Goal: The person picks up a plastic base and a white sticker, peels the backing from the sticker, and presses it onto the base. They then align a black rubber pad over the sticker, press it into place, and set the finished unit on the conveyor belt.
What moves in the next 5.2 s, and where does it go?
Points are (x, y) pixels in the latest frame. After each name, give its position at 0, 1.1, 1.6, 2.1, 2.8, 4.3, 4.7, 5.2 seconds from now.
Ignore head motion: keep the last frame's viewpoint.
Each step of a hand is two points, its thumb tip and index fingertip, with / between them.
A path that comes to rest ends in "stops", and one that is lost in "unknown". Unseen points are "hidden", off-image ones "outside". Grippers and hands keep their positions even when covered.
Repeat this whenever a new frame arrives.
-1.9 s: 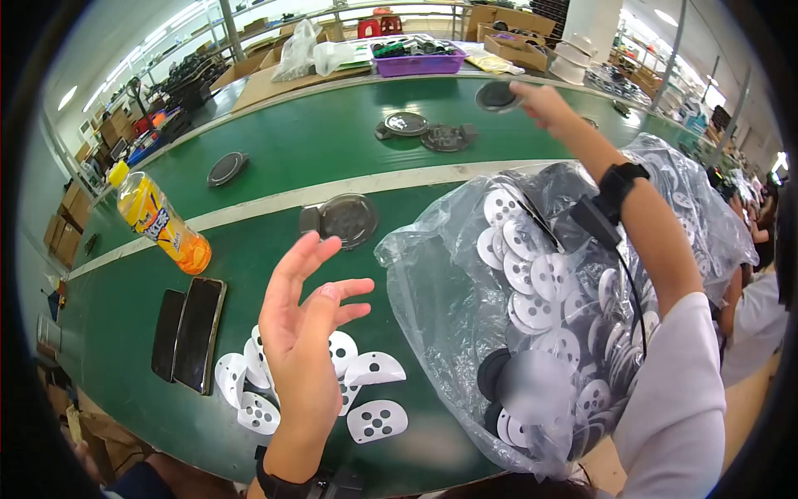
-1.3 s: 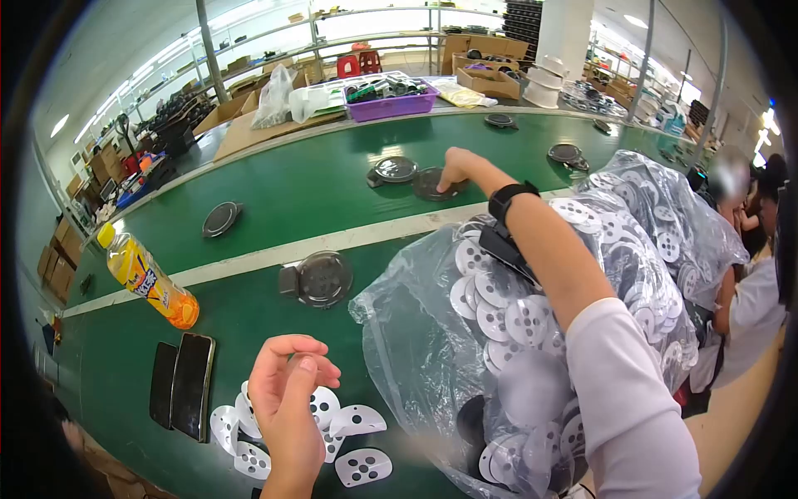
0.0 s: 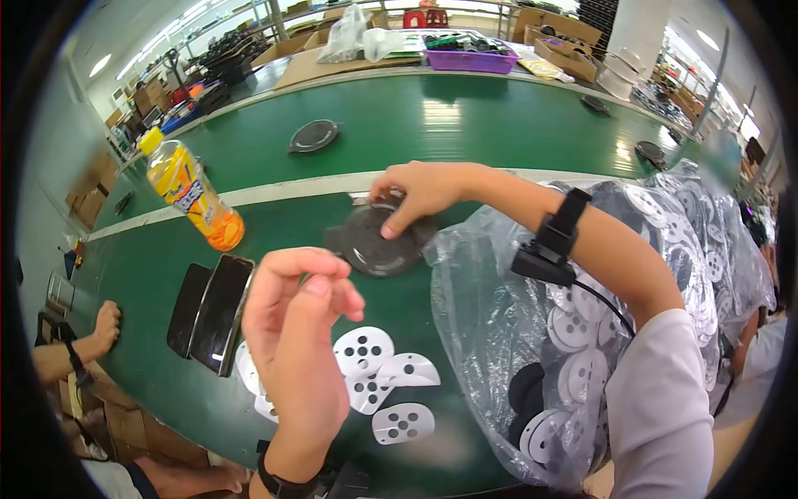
smoky gray plastic base: (314, 135) (331, 145) (315, 119) (295, 164) (424, 295) (498, 367) (498, 377) (494, 397)
smoky gray plastic base: (380, 240) (393, 262) stops
smoky gray plastic base: hidden hidden hidden (326, 160) (349, 228) stops
black round rubber pad: hidden hidden hidden hidden hidden (527, 370) (550, 353) (540, 361)
white perforated sticker backing: hidden hidden hidden hidden hidden (546, 370) (565, 354) (553, 357)
left hand: (319, 281)/(328, 268) outside/(496, 489) outside/(491, 496) outside/(474, 498) (434, 317)/(469, 319) (514, 386)/(508, 370) (514, 392)/(494, 374) (525, 407)/(505, 401)
right hand: (384, 235)/(374, 203) (350, 154)/(355, 138) (324, 115)/(341, 110) (310, 139)/(321, 141) (515, 285)/(471, 207) (556, 380)/(558, 356) (579, 353)/(574, 299) (538, 397)/(547, 375)

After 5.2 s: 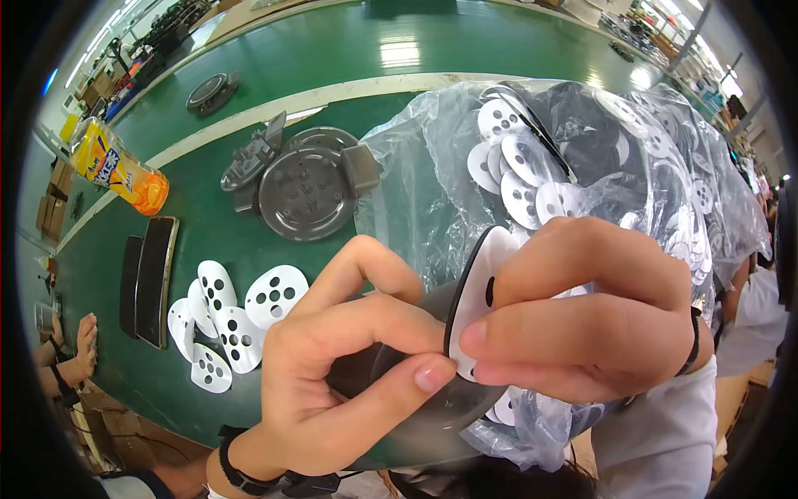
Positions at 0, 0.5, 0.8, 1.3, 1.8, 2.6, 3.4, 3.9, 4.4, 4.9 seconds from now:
smoky gray plastic base: (405, 362) (396, 375) (393, 372) (390, 377) (274, 323) (199, 200) (270, 248) (322, 268) (321, 285) (333, 277)
black round rubber pad: (474, 303) (463, 320) (462, 321) (456, 310) (309, 184) (311, 244) (426, 361) (435, 307) (418, 291) (403, 271)
white perforated sticker backing: (484, 299) (478, 322) (483, 325) (474, 306) (559, 156) (345, 380) stops
left hand: (452, 384)/(423, 368) (457, 414)/(431, 387) (466, 411)/(439, 387) (456, 405)/(427, 383) (218, 254)/(214, 270) (228, 271)/(215, 253) (243, 277)/(206, 133) (337, 324)/(252, 214) (356, 323)/(259, 241) (374, 325)/(271, 234)
right hand: (476, 364)/(483, 330) (485, 382)/(483, 355) (488, 379)/(491, 354) (493, 387)/(477, 385) (654, 178)/(637, 145) (450, 205)/(410, 132) (519, 362)/(436, 198) (485, 301)/(458, 217) (471, 286)/(452, 211) (456, 341)/(452, 181)

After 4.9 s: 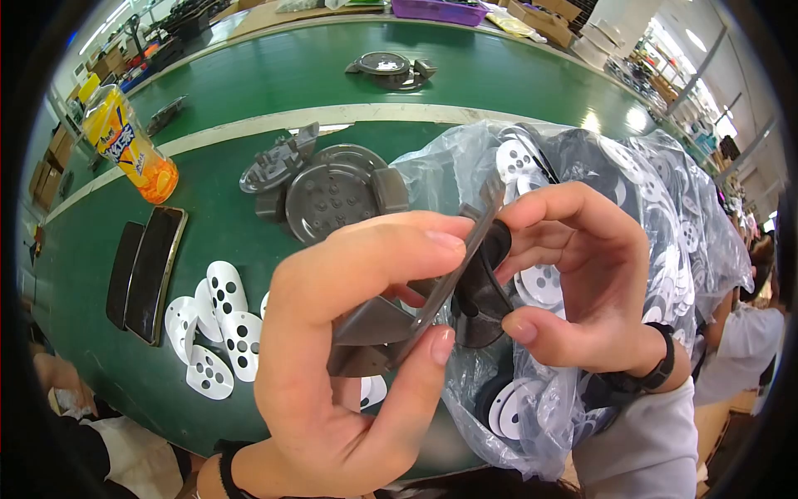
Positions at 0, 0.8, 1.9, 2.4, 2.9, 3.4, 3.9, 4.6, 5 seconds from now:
smoky gray plastic base: (443, 284) (490, 270) (483, 251) (487, 257) (488, 279) (479, 297) (570, 56) stops
smoky gray plastic base: (333, 200) (333, 200) (333, 200) (333, 200) (333, 200) (333, 200) (333, 200) (356, 190) (367, 216)
black round rubber pad: (483, 284) (493, 261) (512, 266) (493, 269) (492, 292) (479, 297) (571, 53) stops
left hand: (448, 331)/(390, 242) (505, 336)/(433, 196) (459, 331)/(382, 172) (432, 310)/(358, 176) (446, 307)/(433, 237) (403, 256)/(371, 187) (247, 223)/(263, 179) (222, 206)/(257, 178) (297, 193)/(352, 169)
right hand: (508, 345)/(510, 215) (488, 300)/(508, 203) (526, 241)/(531, 206) (514, 246)/(549, 160) (516, 255)/(503, 232) (513, 220)/(496, 238) (422, 97)/(427, 95) (420, 185)/(416, 147) (524, 214)/(517, 147)

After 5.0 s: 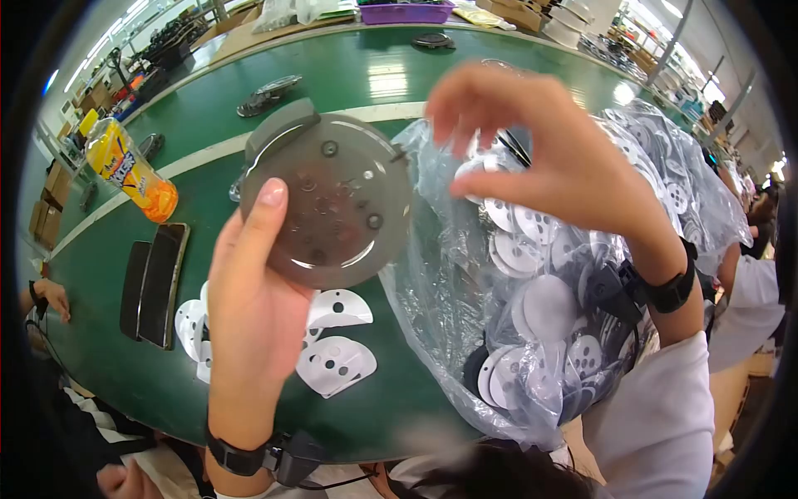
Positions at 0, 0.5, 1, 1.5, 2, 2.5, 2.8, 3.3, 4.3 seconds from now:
smoky gray plastic base: (327, 197) (359, 227) (358, 229) (361, 248) (369, 227) (391, 236) (396, 223) (381, 218) (408, 251)
black round rubber pad: hidden hidden hidden (522, 305) (458, 218) (437, 271) (451, 260) (403, 282) (406, 271)
white perforated sticker backing: hidden hidden hidden (522, 305) (490, 293) (437, 273) (451, 260) (403, 282) (406, 271)
left hand: (267, 182)/(313, 162) (315, 203)/(339, 183) (328, 210)/(345, 189) (343, 225)/(355, 201) (337, 217)/(380, 221) (434, 296)/(419, 262) (435, 311)/(424, 283) (362, 276)/(364, 279) (421, 294)/(412, 243)
right hand: (464, 179)/(446, 122) (517, 356)/(516, 344) (542, 292)/(523, 282) (553, 303)/(550, 285) (500, 198)/(490, 189) (510, 245)/(464, 216) (501, 211)/(481, 203) (488, 272)/(475, 259) (493, 252)/(482, 249)

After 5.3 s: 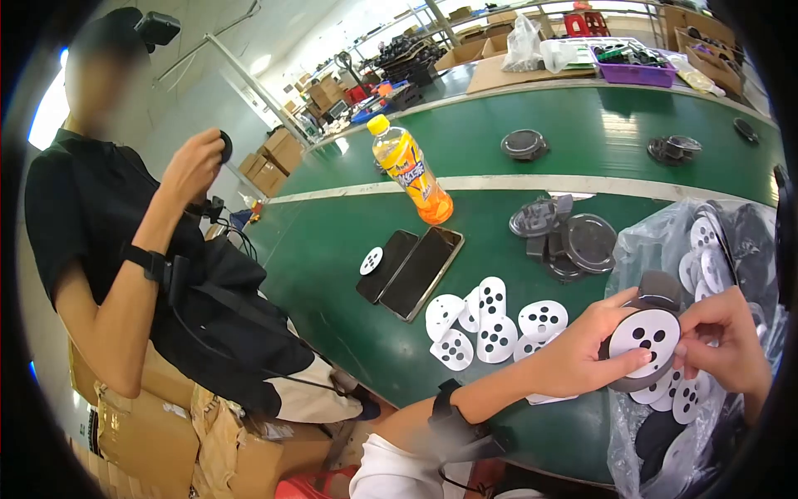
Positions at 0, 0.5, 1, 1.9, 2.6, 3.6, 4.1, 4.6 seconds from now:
smoky gray plastic base: (646, 327) (645, 324) (637, 342) (656, 337) (660, 318) (642, 319) stops
left hand: (642, 363)/(654, 336) (649, 354)/(656, 330) (641, 363)/(651, 328) (649, 359)/(656, 332) (652, 362)/(659, 330) (640, 346)/(645, 308) (637, 343)/(642, 315) (642, 348)/(648, 314)
right hand: (681, 349)/(679, 349) (678, 352)/(678, 352) (676, 370)/(682, 365) (675, 373)/(677, 368) (672, 381)/(674, 376) (674, 337)/(669, 342) (671, 342)/(666, 355) (667, 354)/(668, 363)

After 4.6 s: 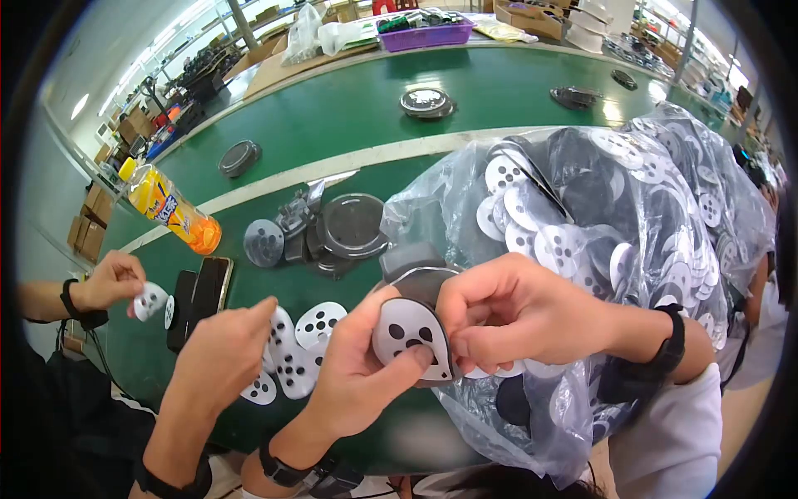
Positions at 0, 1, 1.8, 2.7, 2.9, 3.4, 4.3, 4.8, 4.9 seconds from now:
smoky gray plastic base: (421, 306) (408, 293) (425, 295) (423, 295) (423, 292) (412, 281) (286, 309) (385, 307) (378, 302)
black round rubber pad: (413, 339) (403, 342) (412, 357) (419, 344) (422, 342) (416, 332) (463, 208) (458, 323) (443, 311)
white perforated sticker backing: (411, 339) (403, 345) (412, 364) (410, 347) (413, 343) (403, 334) (364, 297) hidden hidden
left hand: (424, 342)/(422, 297) (415, 359)/(403, 324) (430, 367)/(417, 340) (425, 363)/(466, 348) (424, 352)/(445, 342) (425, 337)/(441, 334) (287, 292)/(295, 288) (401, 327)/(408, 331) (385, 321)/(395, 313)
right hand: (456, 347)/(466, 355) (463, 347)/(458, 342) (471, 369)/(457, 363) (477, 354)/(477, 357) (476, 341)/(477, 352) (465, 330)/(463, 342) (508, 200)/(521, 215) (503, 292)/(498, 309) (521, 351)/(461, 285)

